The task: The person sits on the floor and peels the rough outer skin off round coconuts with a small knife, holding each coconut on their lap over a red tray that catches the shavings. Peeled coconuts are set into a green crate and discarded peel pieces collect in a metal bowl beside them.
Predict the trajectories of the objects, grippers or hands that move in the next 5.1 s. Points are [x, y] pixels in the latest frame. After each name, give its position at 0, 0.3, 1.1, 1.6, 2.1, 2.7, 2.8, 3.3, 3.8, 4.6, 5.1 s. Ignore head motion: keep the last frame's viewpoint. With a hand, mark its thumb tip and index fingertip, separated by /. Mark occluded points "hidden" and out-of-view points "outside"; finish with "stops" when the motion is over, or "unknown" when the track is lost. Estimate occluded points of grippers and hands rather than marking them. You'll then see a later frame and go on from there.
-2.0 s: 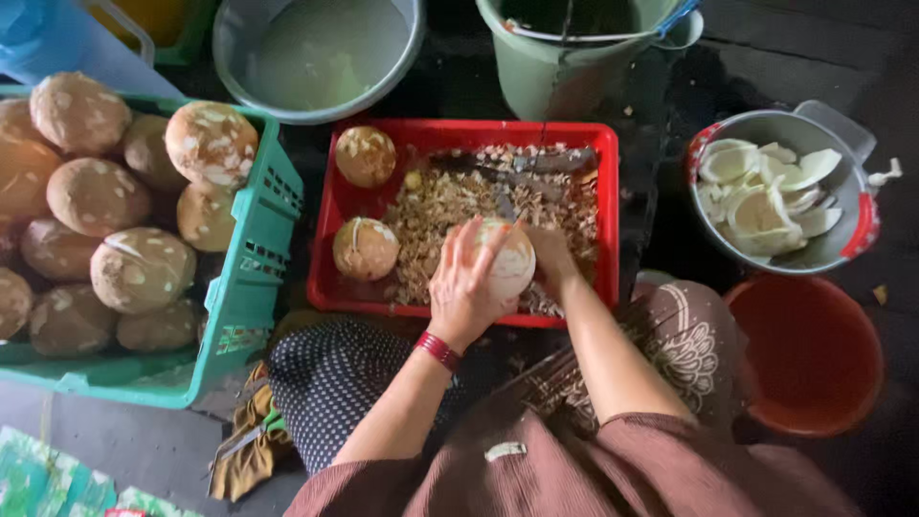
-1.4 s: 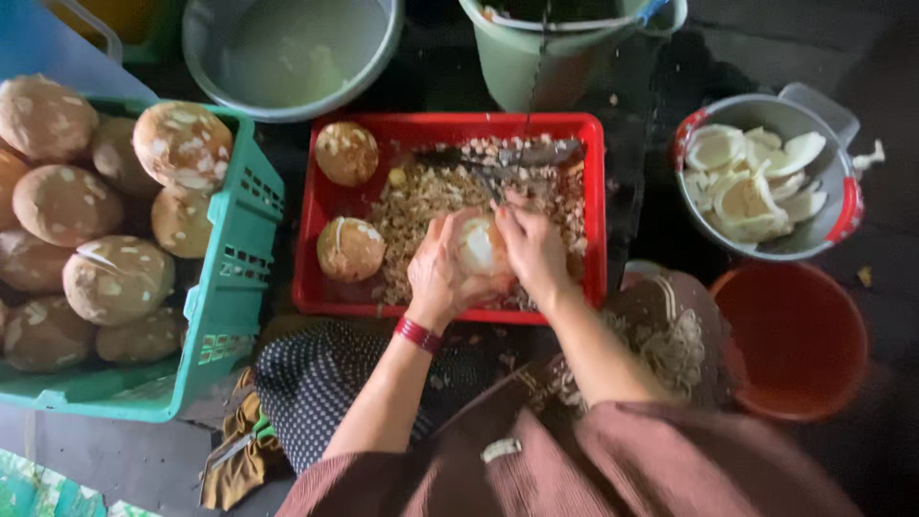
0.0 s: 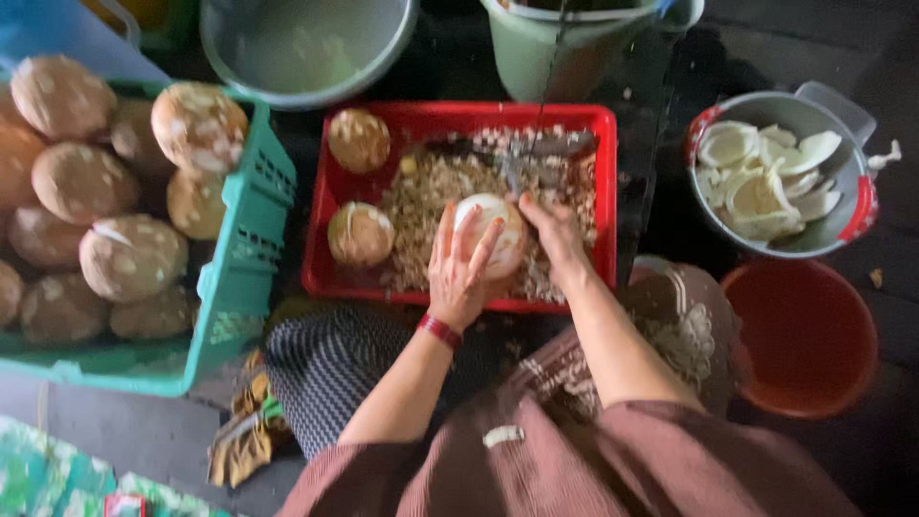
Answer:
peeled white coconut: [485, 236] [488, 237] [492, 241] [493, 232] [494, 241] [494, 236] [494, 240] [500, 243] [508, 251] [431, 198] [434, 201]
black-handled peeler: [513, 180] [531, 177] [501, 176] [525, 170] [514, 174] [468, 214] [478, 212] [516, 202] [536, 218] [578, 249] [578, 249]
knife with dark blade: [509, 163] [509, 163] [509, 163] [509, 163] [509, 163] [509, 163] [509, 163] [509, 163] [482, 155] [410, 215] [352, 276]
left hand: [507, 263]/[503, 215] [512, 264]/[459, 191] [517, 271]/[489, 197] [513, 269]/[477, 213] [523, 271]/[480, 200] [513, 247]/[495, 195] [522, 274]/[491, 205] [522, 278]/[491, 208] [525, 289]/[519, 212] [378, 214]/[423, 181] [388, 209]/[413, 183]
right hand: [528, 190]/[515, 194] [529, 200]/[523, 205] [515, 196]/[511, 200] [534, 197]/[517, 196] [519, 204]/[509, 204] [496, 226]/[497, 202] [508, 214]/[505, 201] [515, 212]/[524, 209] [527, 155]/[511, 141] [522, 232]/[519, 215] [496, 253]/[502, 263]

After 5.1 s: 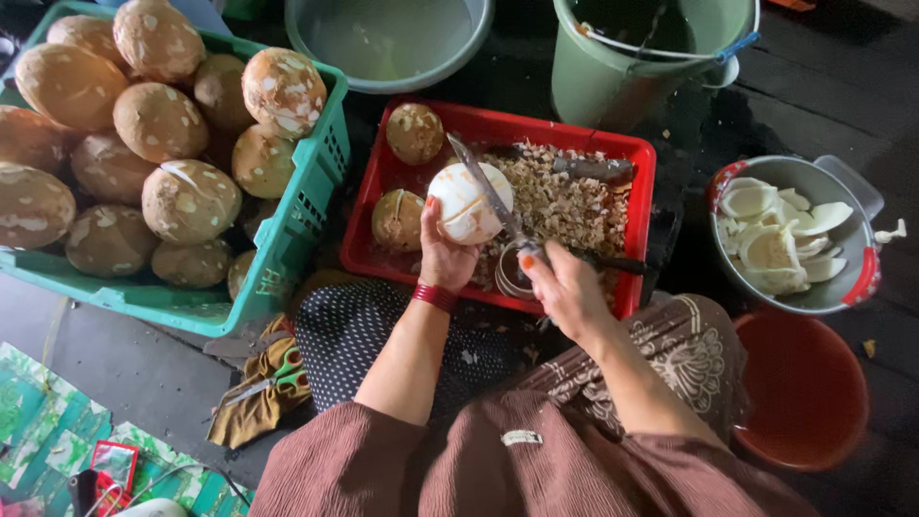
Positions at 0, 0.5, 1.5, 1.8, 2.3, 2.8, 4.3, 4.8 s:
peeled white coconut: [470, 203] [469, 204] [464, 194] [471, 198] [468, 199] [478, 205] [504, 240] [514, 253]
knife with dark blade: [495, 205] [493, 220] [528, 204] [532, 188] [507, 198] [496, 199] [560, 190] [560, 190]
left hand: [427, 202]/[451, 183] [410, 199]/[451, 183] [413, 209]/[450, 185] [409, 208]/[462, 183] [432, 194]/[462, 179] [454, 225]/[445, 164] [514, 269]/[491, 203] [495, 284]/[487, 212]
right hand: [530, 256]/[531, 268] [508, 267]/[511, 275] [527, 254]/[521, 273] [532, 240]/[533, 253] [517, 251]/[519, 266] [511, 257]/[519, 269] [519, 268]/[520, 209] [552, 268]/[539, 216]

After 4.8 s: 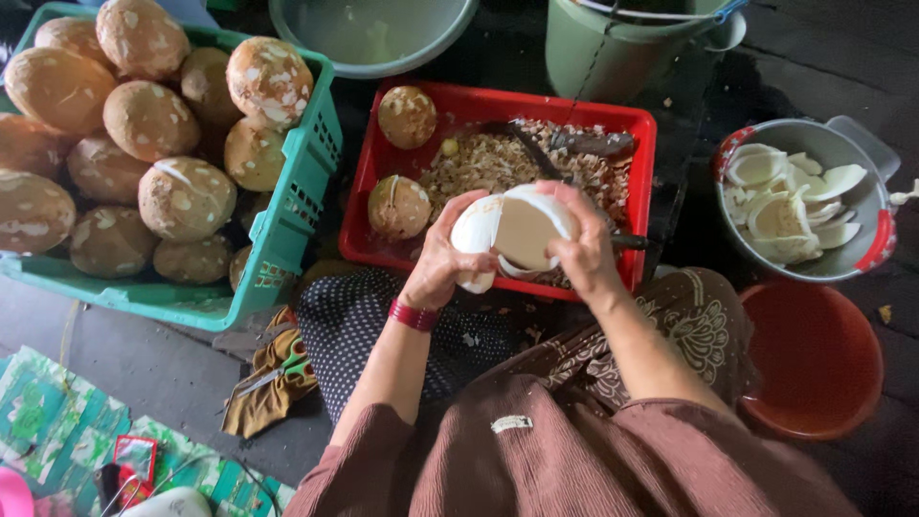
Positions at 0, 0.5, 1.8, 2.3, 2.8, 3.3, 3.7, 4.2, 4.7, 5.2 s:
peeled white coconut: [513, 234] [492, 204] [506, 235] [517, 218] [500, 236] [469, 137] [414, 74] [412, 85] [419, 51] [548, 166]
left hand: [495, 266]/[484, 194] [390, 222]/[424, 174] [454, 219]/[468, 185] [451, 205]/[453, 176] [474, 268]/[464, 198] [408, 155]/[397, 106] [394, 72]/[367, 40] [382, 79]/[369, 52] [392, 47]/[364, 20] [519, 154]/[518, 135]
right hand: [552, 247]/[537, 195] [583, 222]/[568, 192] [536, 215]/[514, 208] [553, 203]/[549, 195] [540, 261]/[517, 199] [517, 119]/[501, 67] [439, 60]/[429, 35] [431, 73]/[430, 49] [444, 23]/outside [562, 174]/[571, 142]

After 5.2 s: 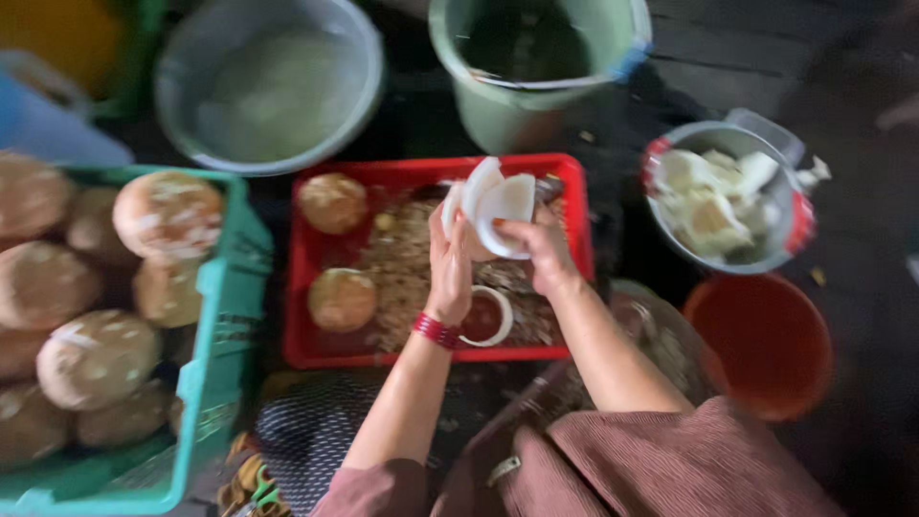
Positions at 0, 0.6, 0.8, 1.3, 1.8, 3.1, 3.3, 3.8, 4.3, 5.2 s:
peeled white coconut: [491, 210] [727, 161] [735, 153] [716, 171] stops
black-handled peeler: [567, 299] [567, 299] [567, 299] [567, 299] [567, 299] [508, 242] [508, 241] [516, 222] [501, 241] [534, 249]
knife with dark blade: [496, 233] [496, 233] [496, 233] [511, 247] [509, 223] [488, 224] stops
brown coconut with white crack: [98, 359] [98, 359] [98, 359] [98, 359] [98, 359] [98, 359] [98, 359] [98, 359] [109, 332] [492, 300]
small cracked brown coconut: [342, 300] [342, 300] [342, 300] [342, 300] [342, 300] [354, 285] [357, 278] [350, 314] stops
left hand: [459, 216]/[454, 192] [427, 261]/[413, 230] [412, 268]/[401, 244] [438, 280]/[426, 257] [509, 313]/[483, 267] [392, 302]/[333, 252] [386, 269]/[351, 234] [254, 268]/[207, 247] [174, 325]/[52, 322] [511, 344]/[458, 261]
right hand: [506, 224]/[508, 189] [781, 154]/[744, 133] [801, 145]/[758, 135] [530, 245]/[523, 233] [547, 241]/[530, 230] [520, 249]/[518, 234] [522, 244]/[522, 239] [535, 227]/[532, 217] [514, 242]/[523, 231] [529, 249]/[526, 242]

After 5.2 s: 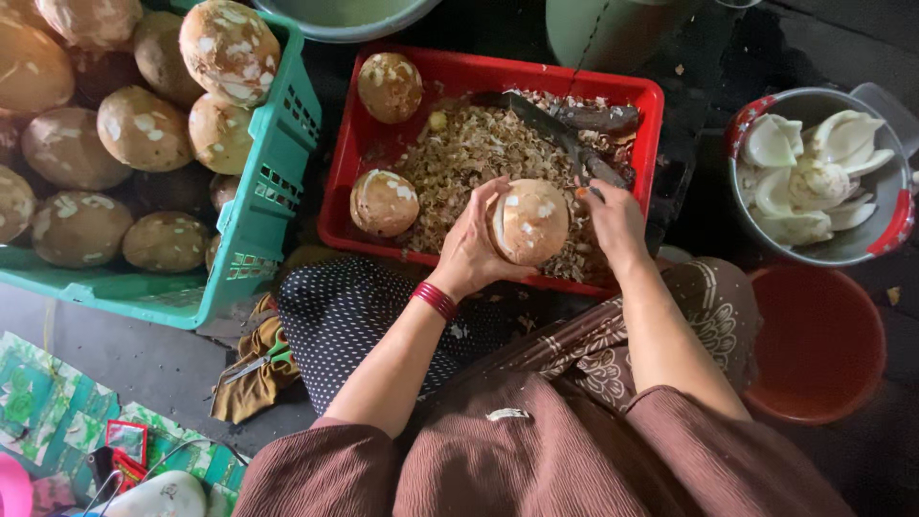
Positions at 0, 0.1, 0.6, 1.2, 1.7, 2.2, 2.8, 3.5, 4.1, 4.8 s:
black-handled peeler: [584, 180] [585, 190] [587, 251] stops
knife with dark blade: [566, 141] [566, 141] [553, 129] [566, 194] [541, 230] [530, 204] [609, 240] [546, 216] [488, 188] [602, 176]
brown coconut with white crack: [528, 221] [530, 222] [518, 217] [524, 211] [511, 205] [506, 197] [520, 220] stops
left hand: [536, 275]/[502, 179] [533, 273]/[501, 183] [538, 263]/[498, 183] [544, 255]/[505, 167] [532, 244]/[494, 170] [532, 236]/[485, 165] [535, 272]/[485, 185] [504, 165]/[514, 159] [408, 153]/[423, 147] [532, 246]/[461, 150]
right hand: [578, 189]/[575, 182] [566, 199]/[569, 185] [583, 171]/[578, 127] [578, 233]/[579, 177] [539, 253]/[554, 193] [535, 228]/[555, 183] [600, 183]/[608, 154] [586, 241]/[595, 161] [771, 168]/[794, 147] [578, 196]/[586, 142]

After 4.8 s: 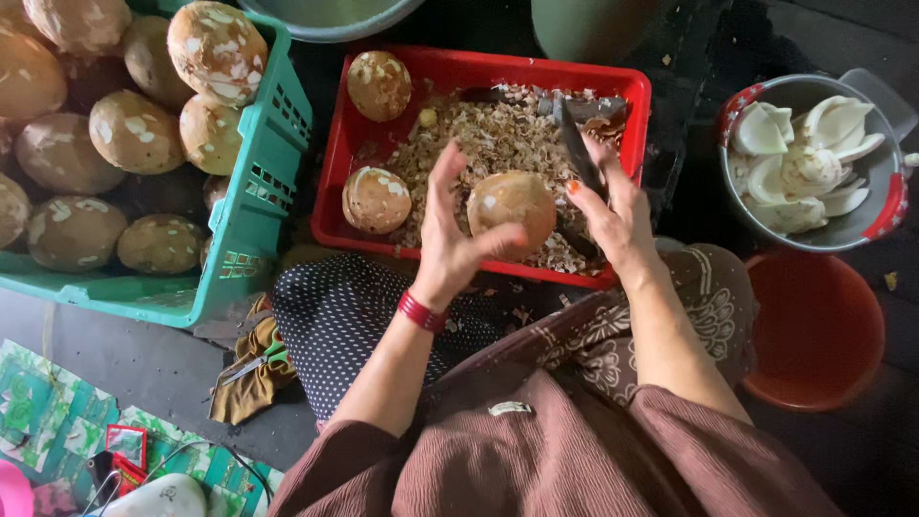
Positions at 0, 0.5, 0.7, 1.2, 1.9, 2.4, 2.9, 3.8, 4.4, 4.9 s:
knife with dark blade: [580, 155] [517, 223] [512, 240] [523, 220] [517, 221] [538, 189] [514, 221] [520, 214] [589, 265] [514, 216]
brown coconut with white crack: [511, 214] [504, 211] [502, 207] [501, 208] [504, 210] [507, 218] [503, 206] stops
left hand: [525, 239]/[451, 145] [514, 258]/[480, 167] [516, 251]/[486, 161] [515, 257]/[490, 164] [523, 257]/[484, 172] [527, 257]/[489, 168] [521, 259]/[474, 170] [521, 250]/[467, 162] [520, 252]/[454, 159] [521, 246]/[477, 169]
right hand: [569, 187]/[575, 134] [519, 246]/[540, 174] [509, 261]/[537, 169] [526, 233]/[532, 174] [519, 234]/[534, 173] [529, 215]/[539, 177] [507, 234]/[540, 178] [513, 233]/[532, 168] [548, 189]/[539, 195] [500, 233]/[547, 164]

